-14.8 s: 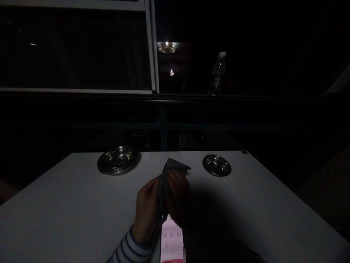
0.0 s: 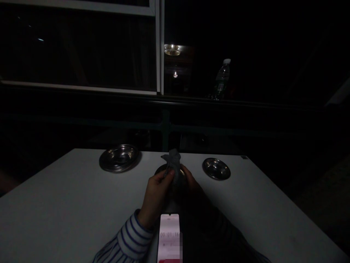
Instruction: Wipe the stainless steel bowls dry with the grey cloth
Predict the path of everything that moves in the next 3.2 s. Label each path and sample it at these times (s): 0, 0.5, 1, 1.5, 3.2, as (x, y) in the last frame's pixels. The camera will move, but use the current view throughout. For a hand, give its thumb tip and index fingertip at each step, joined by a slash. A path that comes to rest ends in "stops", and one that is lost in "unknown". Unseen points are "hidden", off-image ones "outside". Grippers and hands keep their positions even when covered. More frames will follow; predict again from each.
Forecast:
grey cloth: (174, 168) (176, 177) (171, 180) (171, 178) (166, 179)
left hand: (175, 172)/(179, 169) (173, 173)/(171, 168) (152, 166)/(148, 160) (153, 177)/(153, 179) (155, 177)/(157, 184)
right hand: (172, 189)/(176, 164) (187, 176)/(179, 176) (199, 165)/(199, 155) (197, 168)/(195, 167) (165, 180)/(161, 178)

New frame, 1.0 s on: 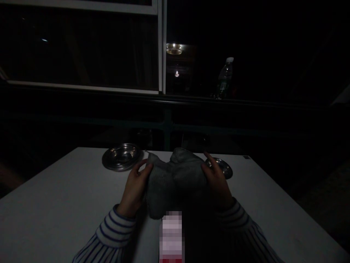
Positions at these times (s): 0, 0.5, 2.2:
left hand: (154, 165)/(150, 159) (155, 176)/(155, 178) (157, 176)/(159, 183)
right hand: (202, 164)/(201, 154) (199, 167)/(196, 166) (166, 179)/(163, 177)

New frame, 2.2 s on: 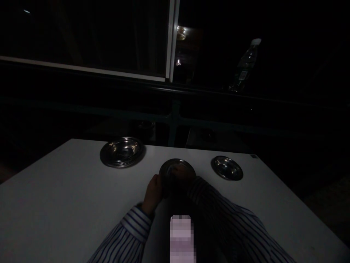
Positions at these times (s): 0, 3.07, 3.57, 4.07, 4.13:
grey cloth: (173, 176) (170, 174) (175, 170) (179, 167) (176, 166)
left hand: (163, 175)/(164, 182) (160, 176)/(161, 181) (158, 175)/(159, 180) (159, 175)/(160, 170) (160, 175)/(161, 170)

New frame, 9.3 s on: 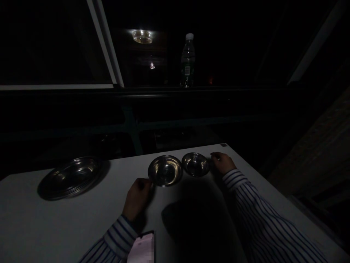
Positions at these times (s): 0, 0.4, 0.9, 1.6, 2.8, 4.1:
stainless steel bowl: (165, 171) (165, 170) (165, 170) (166, 176) (165, 174) (191, 171)
small stainless steel bowl: (195, 164) (195, 164) (201, 153) (166, 168) (164, 170) (191, 168)
left hand: (153, 180)/(150, 182) (173, 162)/(174, 163) (181, 157)/(179, 154) (151, 166)/(153, 164) (154, 173)/(155, 173) (171, 204)/(166, 205)
right hand: (212, 158)/(209, 155) (205, 161)/(204, 165) (215, 150)/(211, 147) (179, 160)/(177, 160) (177, 166)/(180, 166) (196, 210)/(190, 195)

